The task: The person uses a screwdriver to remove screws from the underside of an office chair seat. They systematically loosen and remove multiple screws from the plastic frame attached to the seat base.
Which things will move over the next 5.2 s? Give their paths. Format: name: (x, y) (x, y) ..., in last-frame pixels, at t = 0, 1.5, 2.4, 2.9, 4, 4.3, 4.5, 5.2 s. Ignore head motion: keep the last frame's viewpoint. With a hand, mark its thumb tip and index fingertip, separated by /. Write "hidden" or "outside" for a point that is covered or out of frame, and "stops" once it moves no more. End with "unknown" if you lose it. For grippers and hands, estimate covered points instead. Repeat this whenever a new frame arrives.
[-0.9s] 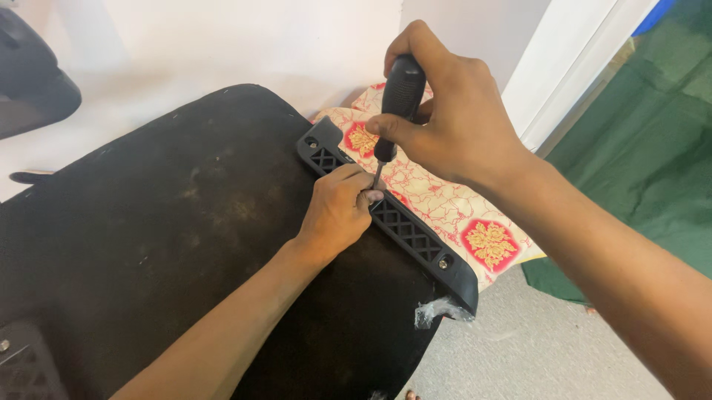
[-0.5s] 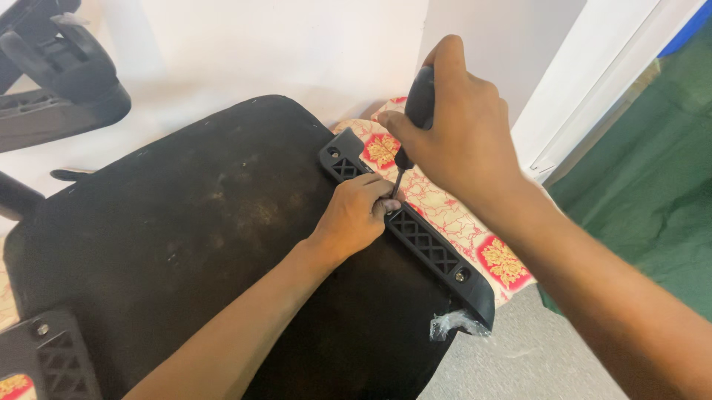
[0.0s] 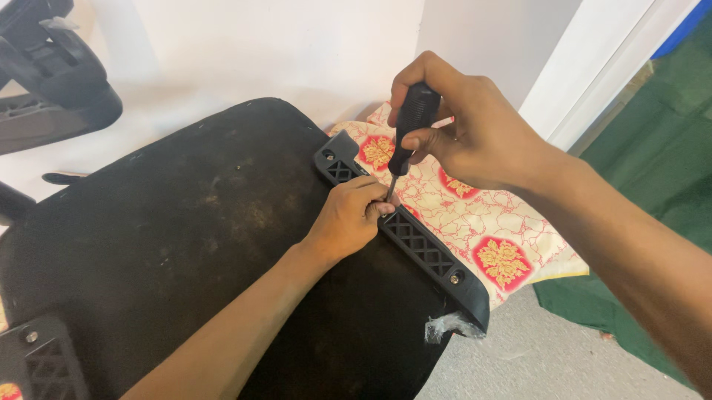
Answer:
black-handled screwdriver: (409, 136) (417, 147) (478, 195) (422, 219) (479, 291) (485, 292) (484, 292) (496, 316)
black chair seat with armrest brackets: (222, 269) (222, 269) (222, 269) (222, 269) (231, 273) (230, 271) (232, 269) (264, 289)
left hand: (388, 206)/(388, 202) (352, 194)/(378, 182) (373, 226)/(376, 187) (378, 230)/(384, 182) (374, 230)/(377, 181) (376, 226)/(380, 178) (376, 226)/(381, 178) (375, 261)/(362, 217)
right hand: (408, 136)/(400, 103) (411, 151)/(415, 112) (481, 133)/(477, 153) (408, 273)/(428, 235) (449, 343)/(465, 254) (448, 346)/(463, 259) (450, 346)/(463, 260) (425, 223)/(438, 209)

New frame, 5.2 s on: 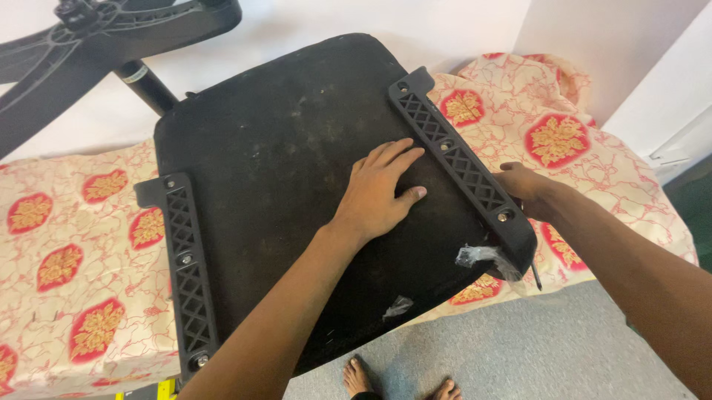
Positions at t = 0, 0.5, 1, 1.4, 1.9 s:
black chair seat with armrest brackets: (323, 206) (336, 213) (332, 212) (327, 218) (333, 214)
left hand: (422, 194)/(419, 151) (390, 184)/(383, 143) (359, 170)/(349, 146) (285, 166)/(270, 141) (193, 214)/(164, 240)
right hand: (488, 180)/(507, 171) (457, 172)/(453, 180) (459, 164)/(457, 176) (479, 112)/(452, 144) (442, 134)/(436, 153)

